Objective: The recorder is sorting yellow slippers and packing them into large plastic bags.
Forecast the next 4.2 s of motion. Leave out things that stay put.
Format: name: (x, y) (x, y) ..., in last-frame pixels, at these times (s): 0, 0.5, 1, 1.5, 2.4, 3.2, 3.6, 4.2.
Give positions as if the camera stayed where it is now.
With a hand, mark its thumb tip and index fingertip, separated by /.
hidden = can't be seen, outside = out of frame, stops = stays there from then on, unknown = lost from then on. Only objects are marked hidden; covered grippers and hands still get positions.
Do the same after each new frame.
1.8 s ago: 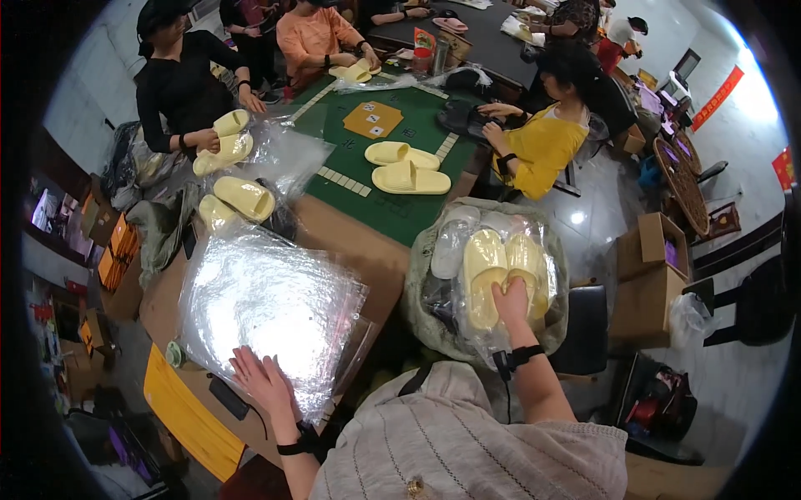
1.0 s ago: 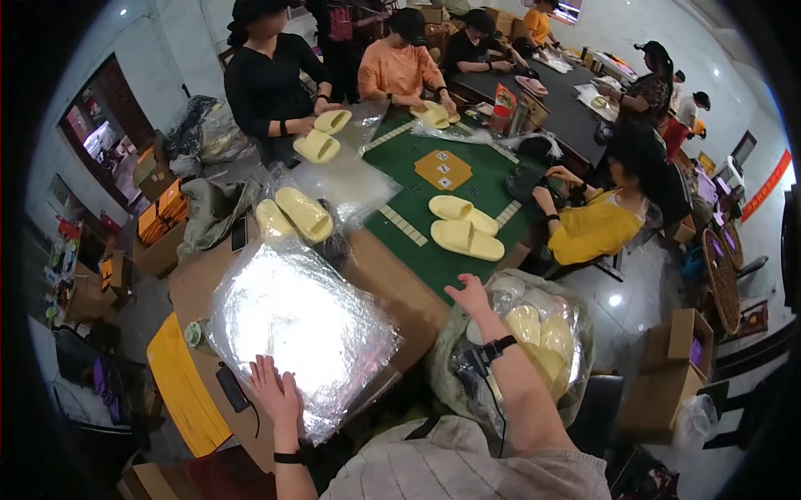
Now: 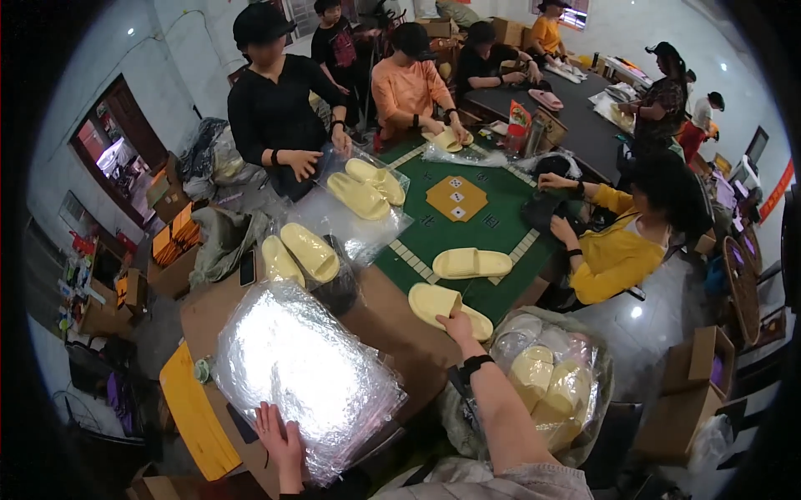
yellow slipper: (449, 311) (376, 330) (239, 423) (304, 437) (364, 373) (408, 396) (392, 422) (379, 453)
yellow slipper: (472, 264) (388, 373) (295, 417) (293, 395) (393, 336) (439, 359) (420, 373) (400, 410)
left hand: (290, 424)/(274, 407) (301, 414)/(280, 399) (307, 414)/(287, 397) (312, 415)/(283, 395) (318, 424)/(289, 398) (334, 432)/(317, 407) (325, 420)/(316, 400) (329, 420)/(322, 400)
right hand: (436, 317)/(448, 318) (390, 333)/(390, 334) (261, 434)/(260, 422) (316, 425)/(319, 401) (381, 359)/(397, 361) (441, 393)/(441, 388) (427, 413)/(419, 400) (386, 436)/(400, 431)

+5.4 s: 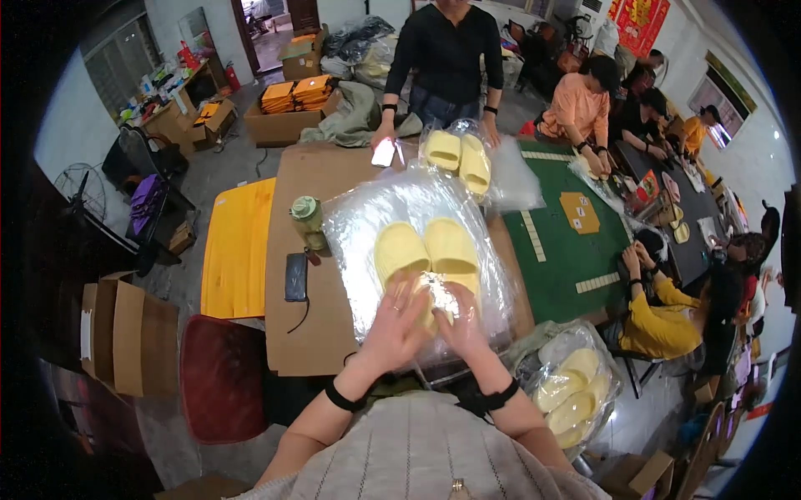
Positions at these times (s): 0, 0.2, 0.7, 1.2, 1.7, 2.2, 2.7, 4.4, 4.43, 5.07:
yellow slipper: (403, 269) (407, 279) (407, 279) (398, 273) (466, 281) (559, 348) (423, 262) (421, 269) stops
yellow slipper: (453, 264) (455, 272) (455, 272) (445, 268) (507, 286) (593, 370) (469, 261) (467, 270) stops
clear plastic bag: (419, 265) (425, 271) (425, 271) (423, 269) (482, 282) (570, 365) (442, 262) (435, 273) stops
bagged pair of yellow slippers: (569, 394) (569, 394) (569, 394) (569, 394) (569, 394) (569, 394) (569, 394) (527, 417) (519, 416) (537, 413)
bagged pair of white slippers: hidden hidden (570, 348) (570, 348) (570, 348) (570, 348) (570, 348) (570, 348) (570, 348) (565, 377)
large green woven sack: (561, 387) (561, 387) (561, 387) (561, 387) (561, 387) (561, 387) (561, 387) (568, 406) (567, 406) (558, 406)
left hand: (431, 332)/(431, 292) (410, 307)/(401, 269) (408, 318)/(397, 272) (388, 311)/(390, 270) (391, 304)/(390, 276) (400, 316)/(397, 281) (395, 314)/(393, 282) (490, 411)/(488, 414) (493, 415)/(491, 417) (479, 406)/(472, 406)
right hand: (438, 312)/(449, 283) (458, 359)/(457, 336) (445, 296)/(456, 289) (412, 270)/(422, 267) (481, 289)/(484, 291) (574, 359)/(575, 370) (439, 270)/(452, 263) (500, 429)/(488, 398) (494, 425)/(483, 396) (562, 362)/(571, 344)

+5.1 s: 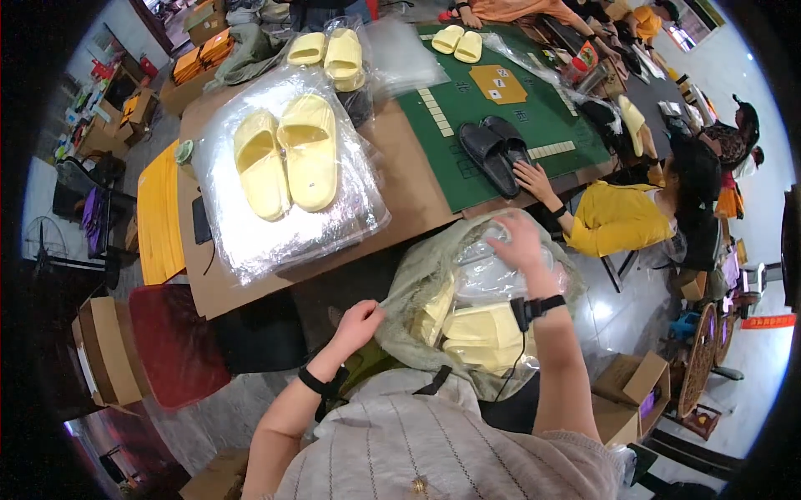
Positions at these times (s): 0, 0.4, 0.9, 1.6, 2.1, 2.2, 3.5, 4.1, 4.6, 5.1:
bagged pair of yellow slippers: (486, 337) (486, 337) (486, 337) (507, 331) (499, 331) (498, 331) hidden hidden hidden (499, 326)
bagged pair of white slippers: (491, 265) (458, 298) (482, 286) (483, 264) stops
large green woven sack: (478, 302) (481, 305) (491, 301) (503, 294) stops
left hand: (383, 311)/(380, 312) (408, 299)/(402, 279) (396, 323)/(404, 319) (425, 327)/(429, 295) (426, 358)/(431, 344) (428, 357)/(430, 345) outside outside outside outside
right hand: (484, 247)/(494, 224) (455, 317)/(474, 261) (455, 292)/(470, 262) (484, 333)/(497, 292) (468, 325)/(478, 290) (467, 325)/(477, 289) unknown

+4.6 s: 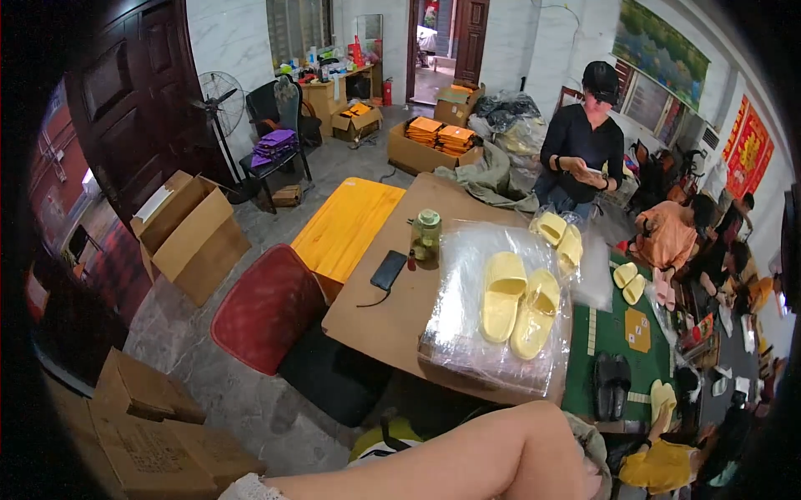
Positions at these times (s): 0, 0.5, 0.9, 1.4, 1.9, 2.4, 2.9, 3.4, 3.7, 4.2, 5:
bagged pair of yellow slippers: hidden outside outside outside outside outside outside outside outside (518, 495) (518, 495)
large green woven sack: (588, 456) (588, 456) (588, 456) (539, 486) outside (556, 488) (564, 495) (568, 490) (566, 490) (566, 481) (627, 433)
left hand: outside outside outside outside (490, 497)/outside outside outside outside outside outside/(498, 499) (475, 346)/(487, 311)

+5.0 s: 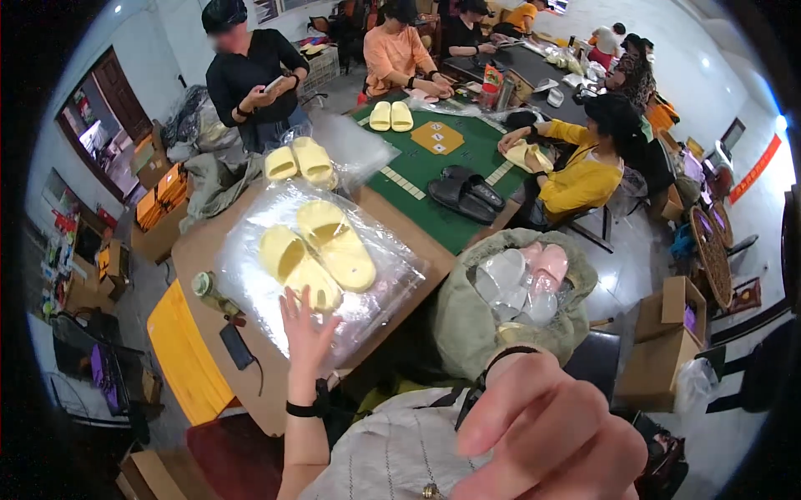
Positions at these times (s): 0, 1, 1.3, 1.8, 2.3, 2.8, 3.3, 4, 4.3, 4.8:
left hand: (334, 321)/(304, 292) (346, 328)/(315, 297) (343, 329)/(315, 298) (344, 328)/(315, 299) (347, 324)/(319, 296) (341, 329)/(316, 302) stops
right hand: outside outside outside (578, 472)/outside (437, 421)/(448, 433) (317, 270)/(338, 267) (319, 268)/(337, 265) (320, 269)/(340, 268) (323, 268)/(343, 266) (320, 268)/(335, 261)

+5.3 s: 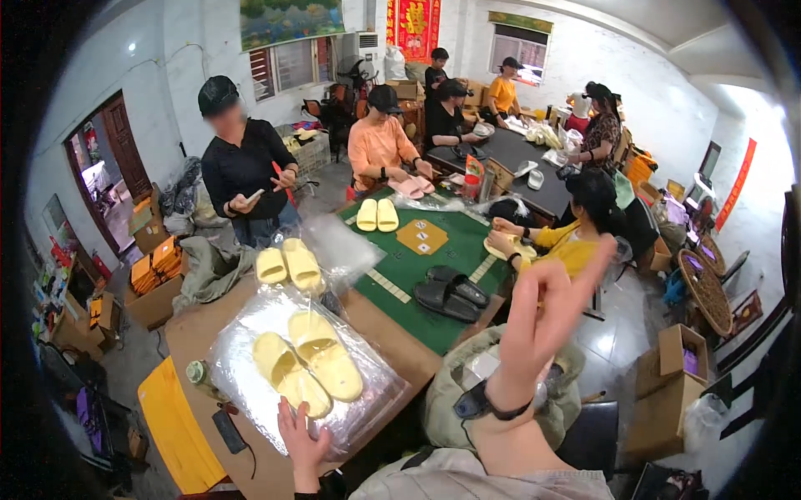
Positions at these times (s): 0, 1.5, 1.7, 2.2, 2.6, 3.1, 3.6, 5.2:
yellow slipper: (289, 374) (289, 374) (289, 374) (289, 374) (289, 374) (294, 371) (305, 371) (492, 378)
yellow slipper: (325, 355) (325, 355) (325, 355) (325, 355) (325, 355) (320, 341) (333, 345) (520, 392)
clear plastic bag: (307, 370) (307, 370) (307, 370) (307, 370) (307, 370) (307, 363) (320, 363) (504, 383)
right hand: (514, 275)/(562, 251) (319, 389)/(318, 373) (320, 389)/(318, 373) (321, 388)/(318, 372) (318, 390)/(320, 373) (303, 364)/(323, 345) (316, 356)/(326, 354) (482, 410)/(501, 409)

